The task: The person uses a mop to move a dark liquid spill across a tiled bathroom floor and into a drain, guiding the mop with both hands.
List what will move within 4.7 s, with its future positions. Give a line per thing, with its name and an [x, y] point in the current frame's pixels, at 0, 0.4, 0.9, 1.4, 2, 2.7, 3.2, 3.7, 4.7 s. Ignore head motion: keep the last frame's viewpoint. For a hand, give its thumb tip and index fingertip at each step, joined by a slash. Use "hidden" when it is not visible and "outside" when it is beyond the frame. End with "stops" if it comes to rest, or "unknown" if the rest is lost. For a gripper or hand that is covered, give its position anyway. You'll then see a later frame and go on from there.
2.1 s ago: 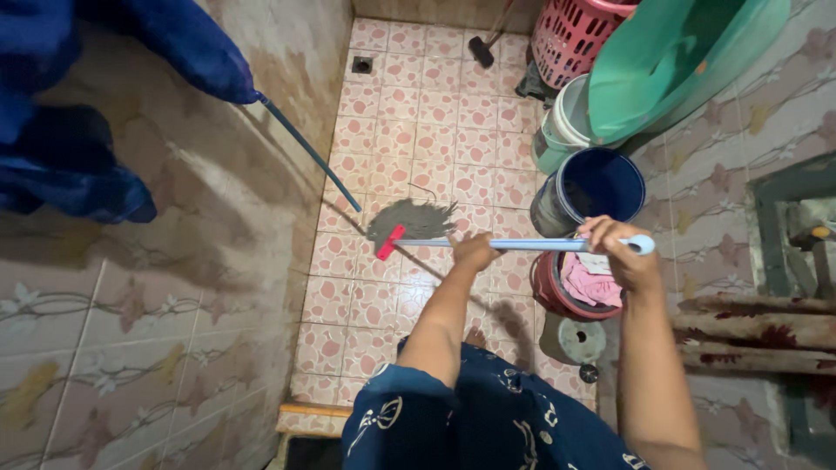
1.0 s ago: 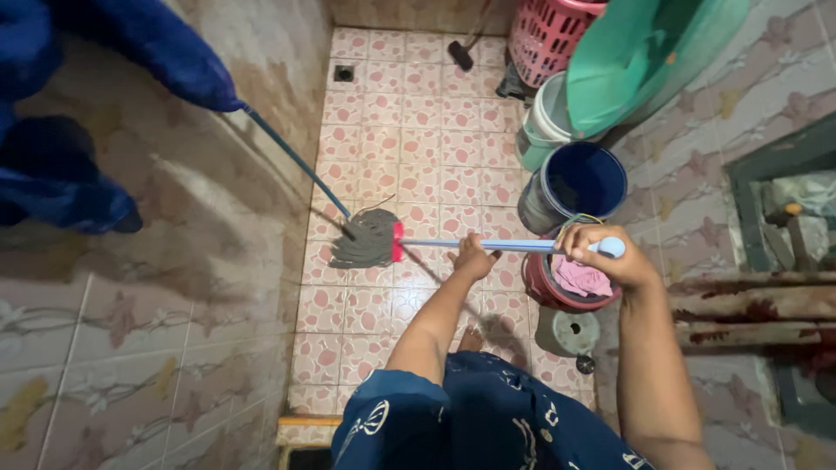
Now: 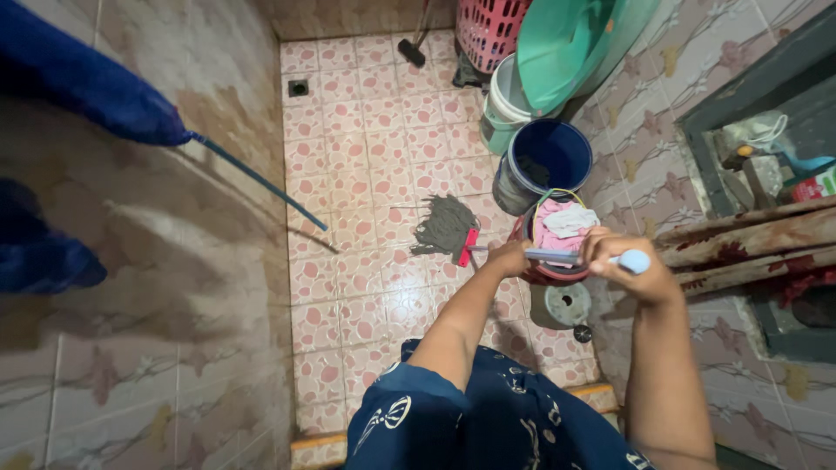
string mop with light blue handle: [486, 249] [440, 267] [358, 287] [366, 301] [485, 284] [541, 243] [512, 219] [516, 175] [495, 97]
left hand: [528, 264]/[530, 255] [501, 270]/[493, 260] [423, 276]/[408, 270] [420, 286]/[402, 271] [530, 284]/[514, 264] [570, 274]/[558, 256] [522, 253]/[520, 239] [460, 230]/[450, 211] [413, 184]/[420, 184]
right hand: [590, 268]/[604, 274] [578, 271]/[584, 278] [490, 274]/[497, 276] [490, 285]/[498, 284] [639, 299]/[644, 302] [670, 310]/[665, 321] [572, 303]/[570, 308] [570, 228]/[566, 235] [515, 144]/[517, 146]

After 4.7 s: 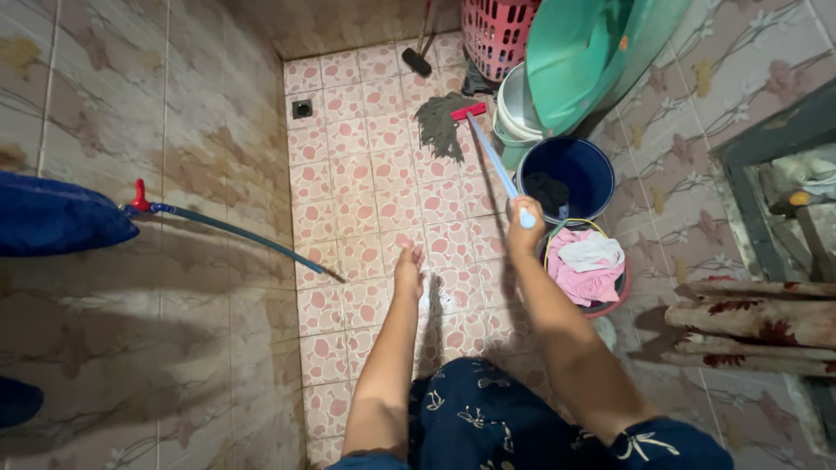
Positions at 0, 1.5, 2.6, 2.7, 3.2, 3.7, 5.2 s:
string mop with light blue handle: [490, 150] [490, 242] [491, 194] [494, 213] [508, 264] [516, 281] [608, 443]
left hand: [404, 242]/[413, 237] [389, 271]/[421, 251] [380, 276]/[411, 255] [382, 280]/[414, 259] [390, 295]/[425, 276] [398, 311]/[433, 290] [485, 431]/[523, 408]
right hand: [513, 202]/[516, 204] [523, 298]/[523, 302] [525, 251]/[528, 247] [531, 269]/[534, 269] [565, 315]/[562, 315] [579, 325]/[575, 327] outside

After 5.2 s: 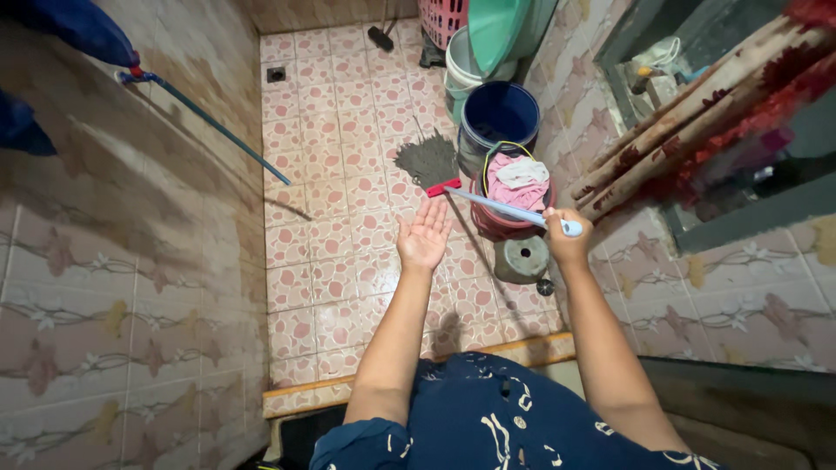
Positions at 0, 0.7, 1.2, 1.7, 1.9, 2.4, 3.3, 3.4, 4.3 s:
string mop with light blue handle: [489, 204] [500, 233] [499, 256] [502, 268] [505, 270] [491, 251] [464, 250] [456, 252] [351, 273]
left hand: [398, 216]/[430, 198] [406, 236]/[437, 219] [411, 244]/[441, 230] [432, 247]/[460, 237] [458, 249]/[475, 241] [517, 280]/[531, 267] [516, 282]/[512, 274] [505, 279]/[500, 270] [405, 288]/[397, 267]
right hand: [551, 211]/[547, 218] [565, 245]/[562, 253] [571, 272]/[567, 279] [599, 298]/[591, 303] [612, 307]/[605, 311] [623, 305]/[613, 310] [586, 299]/[579, 305] [571, 298]/[565, 305] [465, 282]/[468, 289]

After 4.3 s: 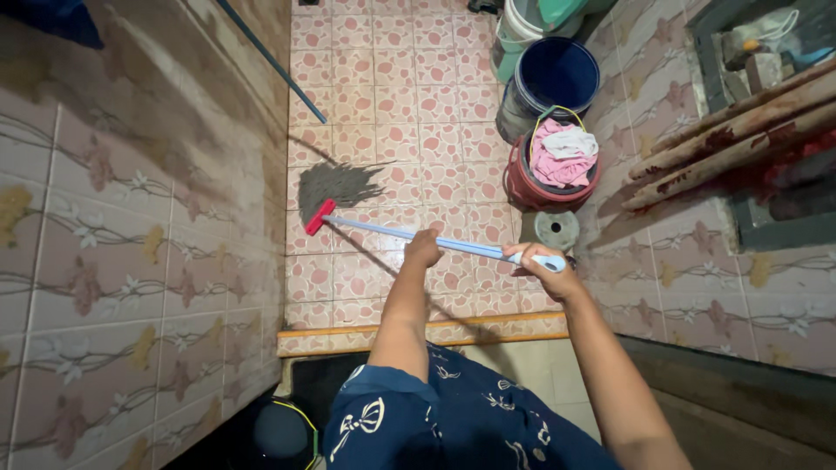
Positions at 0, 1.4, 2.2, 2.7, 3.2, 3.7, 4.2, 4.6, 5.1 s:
string mop with light blue handle: [395, 232] [499, 219] [502, 240] [430, 245] [372, 270] [485, 249] [565, 260] [530, 272] [427, 277]
left hand: [444, 253]/[437, 231] [536, 252]/[524, 217] [555, 279]/[555, 259] [483, 271]/[484, 248] [434, 286]/[412, 258] [534, 281]/[512, 247] [595, 303]/[595, 278] [575, 307]/[573, 293] [491, 293]/[480, 282]
right hand: [525, 259]/[526, 267] [636, 287]/[640, 284] [689, 306]/[672, 311] [601, 290]/[593, 299] [510, 283]/[516, 287] [631, 311]/[638, 318] [697, 349]/[703, 357] [693, 360]/[693, 366] [592, 337]/[592, 342]

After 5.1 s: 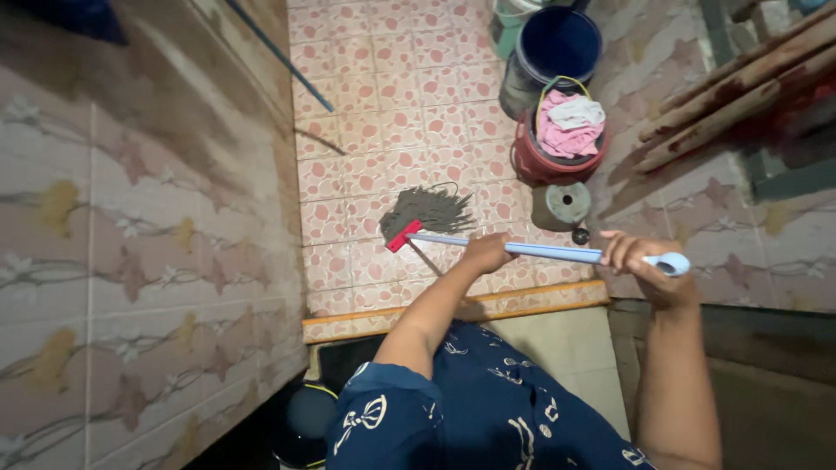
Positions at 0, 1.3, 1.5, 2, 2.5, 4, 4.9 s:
string mop with light blue handle: [460, 242] [464, 279] [505, 276] [578, 286] [548, 318] [384, 339] [529, 318]
left hand: [520, 257]/[507, 248] [519, 286]/[499, 260] [553, 288]/[534, 258] [609, 298]/[599, 278] [595, 321]/[585, 307] [435, 323]/[424, 315] [569, 325]/[559, 310]
right hand: [636, 268]/[634, 276] [624, 313]/[634, 319] [676, 329]/[684, 339] [722, 368]/[741, 376] [755, 408]/[755, 411] [527, 373]/[534, 369] [672, 464]/[692, 469]

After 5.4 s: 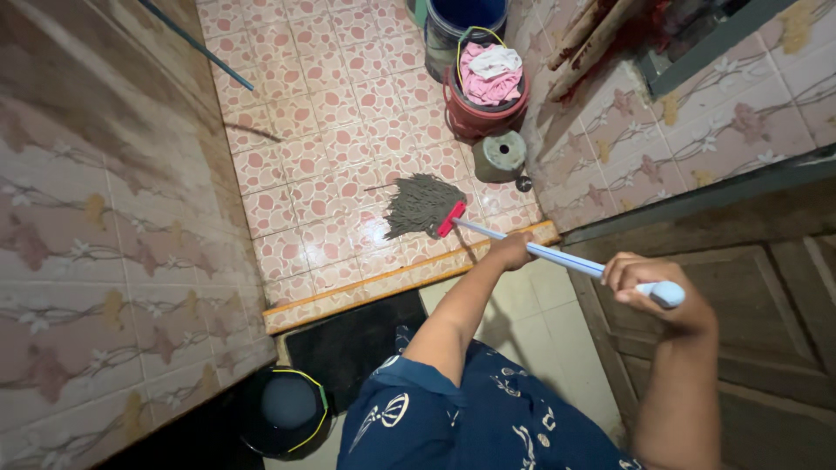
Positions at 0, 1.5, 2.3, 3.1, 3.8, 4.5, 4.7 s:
string mop with light blue handle: [491, 234] [333, 270] [458, 192] [478, 211] [377, 220] [318, 241] [330, 244]
left hand: [537, 257]/[531, 249] [390, 263]/[370, 254] [511, 220]/[485, 190] [534, 240]/[526, 227] [436, 235]/[424, 222] [375, 248]/[357, 237] [393, 250]/[370, 235]
right hand: [616, 299]/[633, 301] [462, 255]/[468, 256] [588, 244]/[599, 238] [635, 256]/[641, 260] [510, 256]/[516, 252] [440, 271]/[444, 260] [458, 261]/[463, 252]

